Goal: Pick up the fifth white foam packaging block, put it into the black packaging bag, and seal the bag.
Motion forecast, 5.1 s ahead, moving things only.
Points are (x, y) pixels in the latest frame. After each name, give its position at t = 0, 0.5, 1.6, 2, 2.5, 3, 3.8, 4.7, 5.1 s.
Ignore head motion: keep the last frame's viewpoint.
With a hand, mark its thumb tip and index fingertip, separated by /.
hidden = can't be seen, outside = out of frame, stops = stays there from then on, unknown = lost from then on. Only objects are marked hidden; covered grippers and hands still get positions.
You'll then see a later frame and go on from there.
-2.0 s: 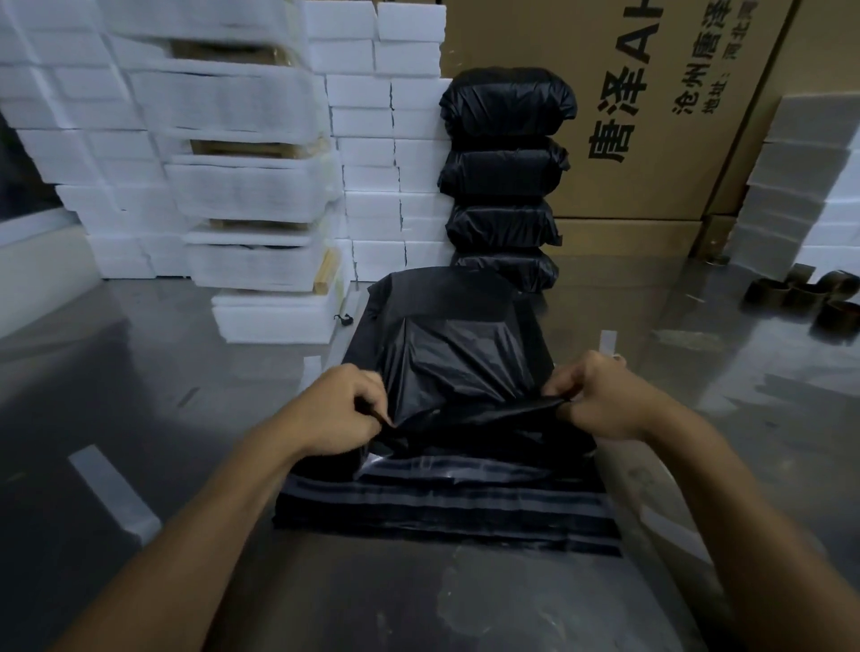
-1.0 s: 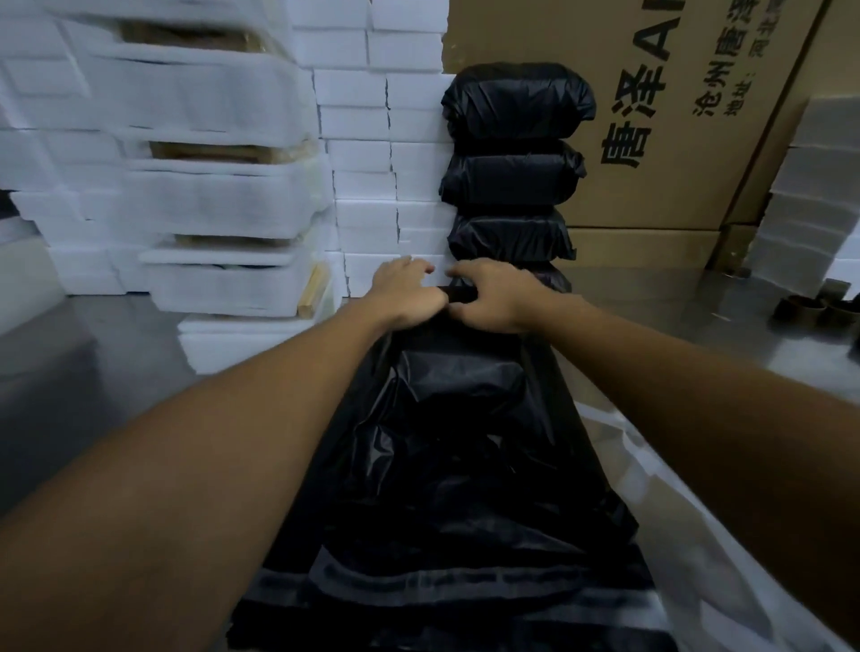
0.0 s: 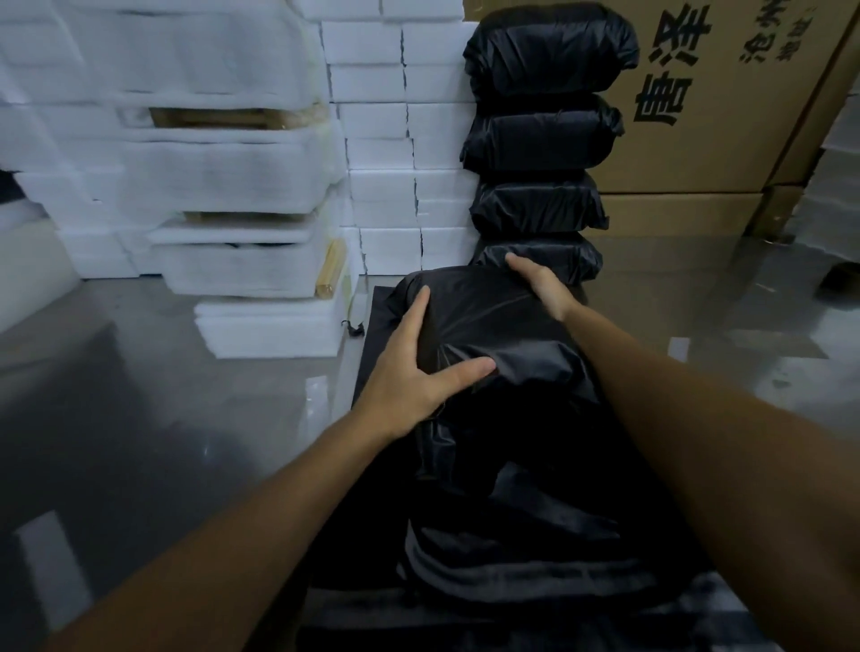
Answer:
filled black packaging bag: (494, 352) (487, 362) (478, 366) (474, 371) (478, 360) (474, 358) (472, 362) (469, 371) (462, 366)
translucent adhesive liner strip: (524, 582) hidden hidden hidden hidden hidden hidden (473, 332) (445, 345)
left hand: (493, 370)/(429, 285) (475, 405)/(416, 310) (409, 413)/(422, 399) (375, 368)/(393, 377) (369, 349)/(390, 317) (373, 382)/(394, 358) (353, 324)/(359, 351) (359, 347)/(355, 328) (342, 386)/(358, 332)
right hand: (502, 254)/(500, 274) (539, 356)/(545, 311) (559, 446)/(514, 390) (531, 449)/(519, 386) (552, 406)/(555, 353) (592, 318)/(577, 327) (606, 293)/(598, 310) (585, 318)/(582, 313) (565, 343)/(578, 352)

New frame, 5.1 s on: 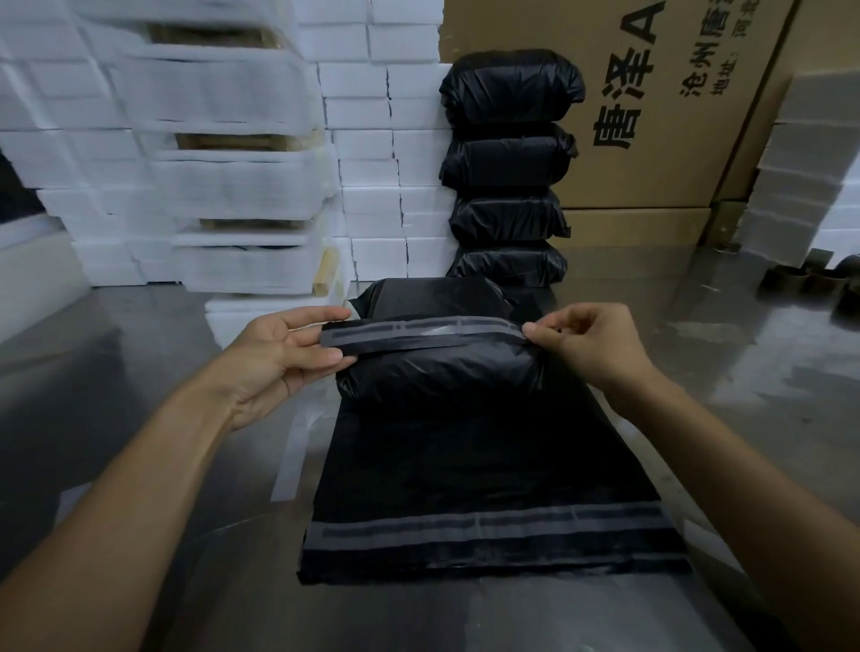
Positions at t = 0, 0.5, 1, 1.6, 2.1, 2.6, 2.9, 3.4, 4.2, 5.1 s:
filled black packaging bag: (438, 344) (460, 330) (465, 331) (416, 353) (437, 343) (440, 344) (443, 344) (444, 347) (444, 364) (439, 364)
translucent adhesive liner strip: (423, 327) (468, 315) (435, 315) (348, 297) (505, 273) (595, 311) (584, 399) (535, 449) (542, 458) (542, 458)
left hand: (337, 359)/(351, 317) (329, 359)/(352, 317) (326, 361)/(355, 319) (329, 365)/(355, 318) (328, 363)/(355, 319) (326, 365)/(355, 320) (325, 362)/(353, 320) (325, 309)/(328, 288) (349, 349)/(356, 344) (317, 310)/(319, 346)
right hand: (524, 325)/(535, 332) (357, 341)/(358, 316) (327, 338)/(331, 336) (387, 273)/(384, 283) (530, 256)/(534, 299) (591, 301)/(573, 302) (594, 360)/(588, 329) (516, 362)/(515, 347) (524, 339)/(515, 331) (540, 293)/(537, 322)

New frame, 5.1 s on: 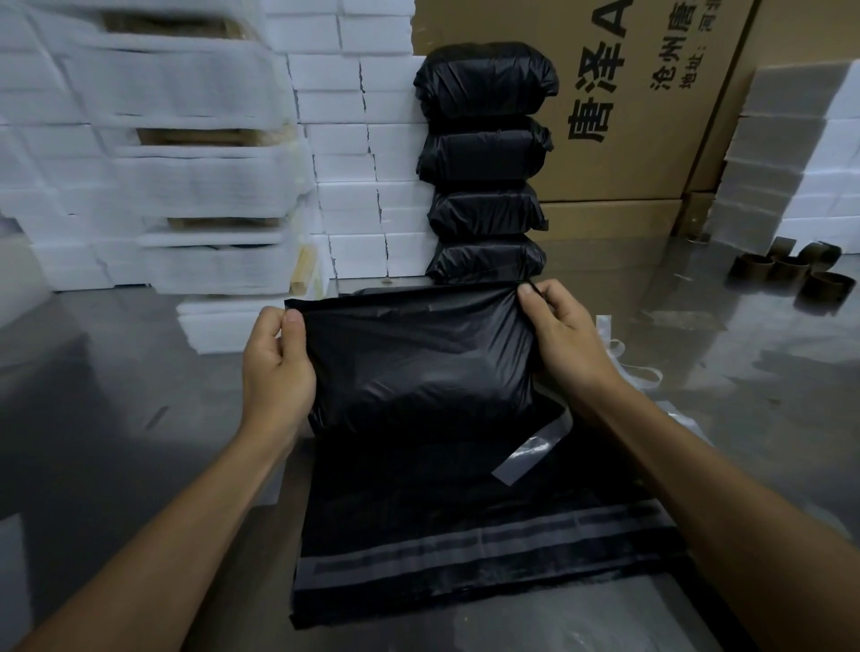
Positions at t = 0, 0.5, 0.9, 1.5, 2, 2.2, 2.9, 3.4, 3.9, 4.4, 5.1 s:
filled black packaging bag: (421, 360) (421, 358) (420, 358) (420, 351) (416, 351) (416, 352) (422, 349) (422, 347) (419, 343) (419, 343) (440, 316)
left hand: (294, 310)/(297, 346) (309, 340)/(316, 363) (322, 358)/(316, 368) (414, 323)/(408, 302) (383, 330)/(364, 303) (377, 335)/(354, 320) (410, 384)/(387, 373) (409, 390)/(385, 382) (391, 370)/(341, 341) (400, 355)/(380, 358) (427, 347)/(410, 329)
right hand: (519, 286)/(517, 315) (492, 311)/(497, 343) (495, 325)/(510, 333) (413, 333)/(403, 311) (435, 338)/(453, 308) (442, 342)/(474, 306) (433, 431)/(463, 339) (441, 426)/(480, 340) (442, 410)/(491, 303) (453, 359)/(456, 346) (480, 324)/(463, 324)

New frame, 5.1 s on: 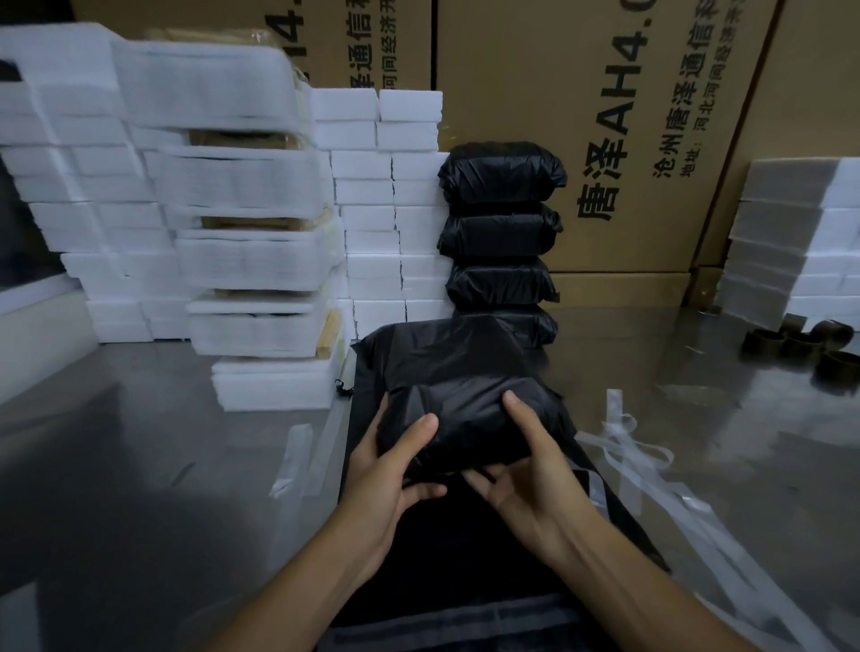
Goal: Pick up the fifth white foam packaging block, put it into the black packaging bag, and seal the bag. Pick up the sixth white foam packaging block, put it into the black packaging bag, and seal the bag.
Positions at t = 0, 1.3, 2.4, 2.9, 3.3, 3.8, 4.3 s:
filled black packaging bag: (457, 394) (493, 117) stops
white foam block with wooden frame: (215, 83) (215, 83) (215, 83) (220, 95) (275, 80) (445, 187) (525, 360)
left hand: (443, 421)/(427, 399) (458, 414)/(437, 401) (265, 154)/(239, 135) (203, 115)/(124, 43) (258, 107)/(183, 14) (428, 250)/(393, 170) (490, 498)/(462, 420)
right hand: (494, 400)/(478, 396) (515, 108)/(560, 116) (305, 159)/(335, 114) (246, 125)/(293, 85) (319, 58)/(340, 74) (481, 161)/(495, 194) (585, 351)/(555, 361)

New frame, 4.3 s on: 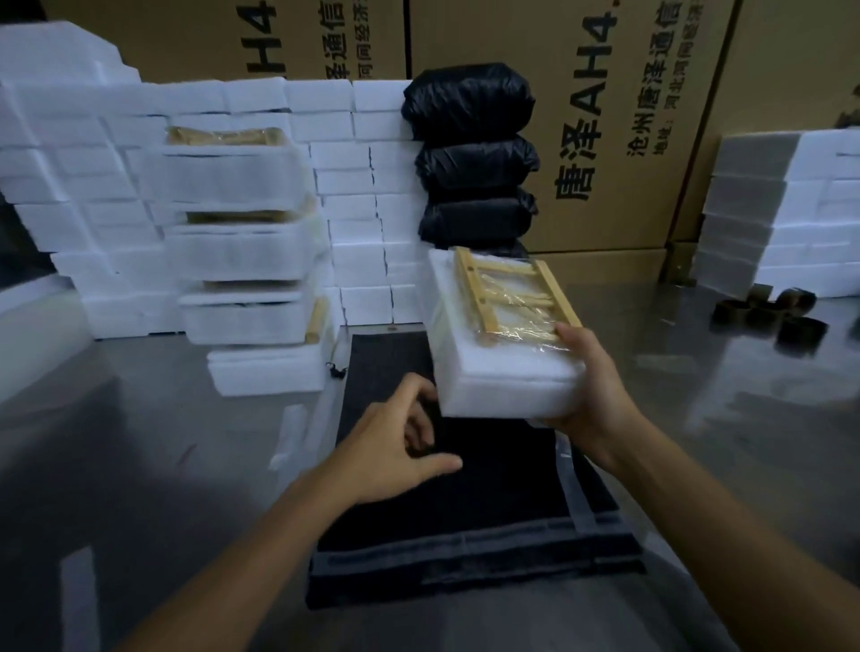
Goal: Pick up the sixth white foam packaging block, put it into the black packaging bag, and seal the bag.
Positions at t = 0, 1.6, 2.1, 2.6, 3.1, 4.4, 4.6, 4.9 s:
black packaging bag: (470, 464) (455, 365) (404, 438) (415, 440) (381, 450) (384, 459) (448, 352) (446, 356)
white foam block with wooden frame: (500, 336) hidden (518, 421) (511, 399) (483, 436) (471, 438) (455, 451) (456, 453)
left hand: (467, 459)/(440, 392) (411, 397)/(432, 351) (379, 409)/(416, 319) (384, 422)/(394, 313) (371, 375)/(407, 313) (410, 357)/(441, 334) (378, 362)/(403, 349) (387, 370)/(428, 346)

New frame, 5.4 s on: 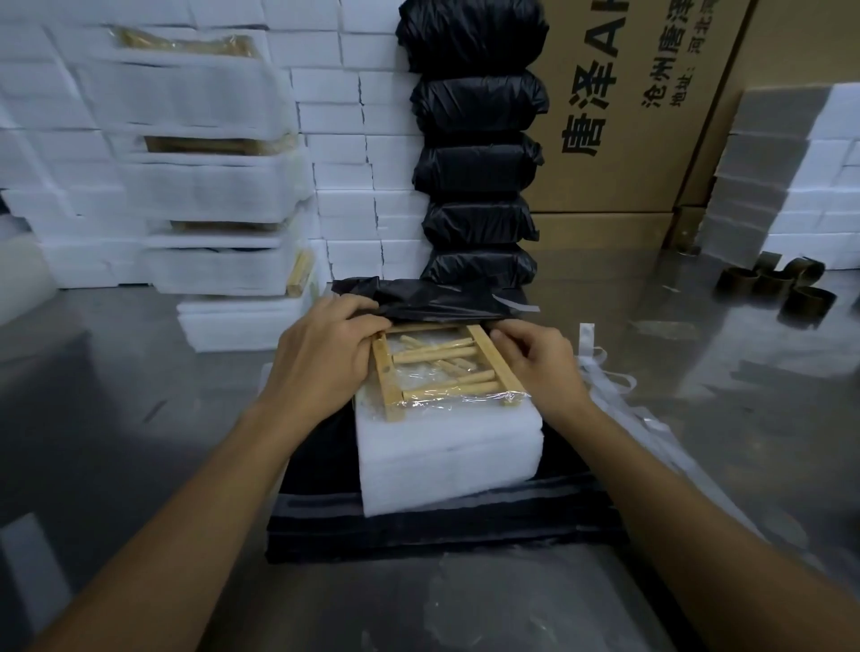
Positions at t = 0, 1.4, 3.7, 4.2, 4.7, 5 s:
black packaging bag: (430, 302) (426, 313) (415, 286) (415, 276) (416, 268) (417, 267)
white foam block with wooden frame: (446, 414) (446, 414) hidden hidden (429, 383) (440, 378)
left hand: (362, 332)/(383, 321) (364, 409)/(363, 400) unknown
right hand: (497, 334)/(487, 355) (513, 371)/(513, 388) (400, 463)/(415, 338) unknown

